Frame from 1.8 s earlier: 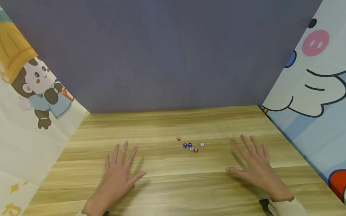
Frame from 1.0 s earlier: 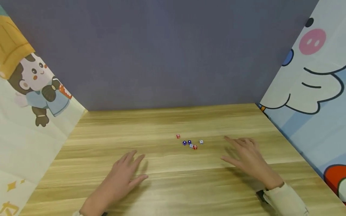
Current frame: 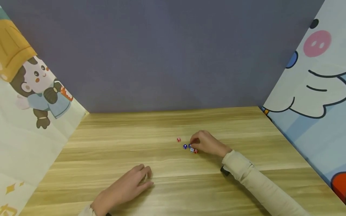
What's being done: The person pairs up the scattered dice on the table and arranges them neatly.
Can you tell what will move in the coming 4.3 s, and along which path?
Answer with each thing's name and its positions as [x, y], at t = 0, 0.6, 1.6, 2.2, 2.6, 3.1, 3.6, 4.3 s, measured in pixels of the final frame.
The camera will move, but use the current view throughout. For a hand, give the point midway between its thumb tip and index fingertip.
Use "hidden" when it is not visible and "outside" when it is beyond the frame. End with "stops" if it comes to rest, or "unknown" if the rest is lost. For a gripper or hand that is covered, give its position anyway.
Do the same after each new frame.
blue die: [190, 146] [190, 144] [192, 173] [200, 180] stops
left hand: [153, 183] [154, 182] [191, 176] [199, 184] [199, 184] [200, 183] [200, 184] [199, 181]
right hand: [191, 147] [190, 146] [194, 176] [202, 184] stops

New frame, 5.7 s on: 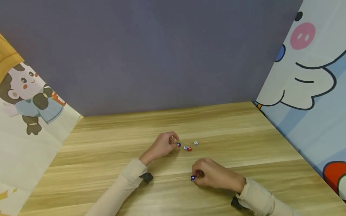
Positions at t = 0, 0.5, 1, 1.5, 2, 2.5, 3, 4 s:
blue die: [179, 145] [179, 144] [179, 145] [180, 146] [179, 147] [179, 145] [181, 165] [184, 178]
left hand: [180, 144] [181, 145] [180, 147] [181, 149] [181, 149] [180, 148] [181, 168] [185, 182]

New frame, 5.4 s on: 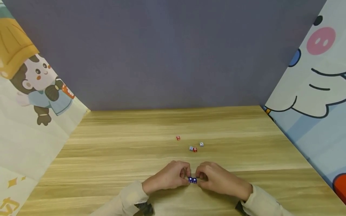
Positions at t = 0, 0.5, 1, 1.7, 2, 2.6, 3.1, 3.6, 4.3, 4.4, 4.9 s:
white die: [202, 144] [202, 144] [202, 144] [202, 144] [202, 145] [202, 145] [202, 146] [200, 149] [195, 159] [195, 160] [195, 165]
right hand: [199, 183] [203, 165] [206, 142] [203, 148] [203, 148] [203, 149] [203, 150] [202, 153] [196, 162] [196, 163] [197, 169]

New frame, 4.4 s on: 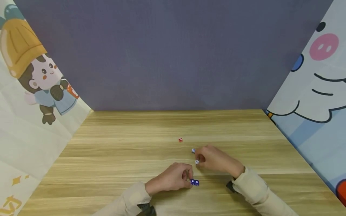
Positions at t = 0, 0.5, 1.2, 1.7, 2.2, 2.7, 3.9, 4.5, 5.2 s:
left hand: [193, 186] [193, 186] [194, 186] [194, 186] [194, 185] [191, 167] [194, 152] stops

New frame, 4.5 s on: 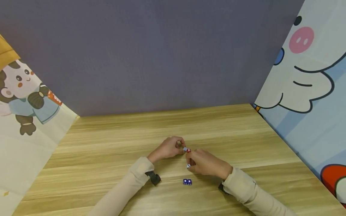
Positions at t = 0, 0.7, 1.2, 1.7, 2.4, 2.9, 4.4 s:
white die: [185, 149] [185, 149] [185, 151] [180, 156] [181, 169] stops
left hand: [186, 151] [186, 152] [186, 153] [181, 159] [183, 172] stops
right hand: [190, 169] [190, 170] [190, 170] [190, 170] [190, 170] [189, 172] [192, 154]

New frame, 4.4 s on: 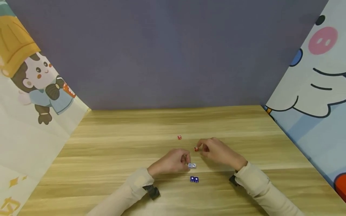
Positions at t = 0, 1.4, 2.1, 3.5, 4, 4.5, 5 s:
red die: [196, 149] [197, 149] [195, 155] stops
left hand: [191, 170] [191, 169] [191, 169] [191, 169] [189, 168] [181, 146] [182, 136]
right hand: [201, 153] [198, 152] [197, 159] stops

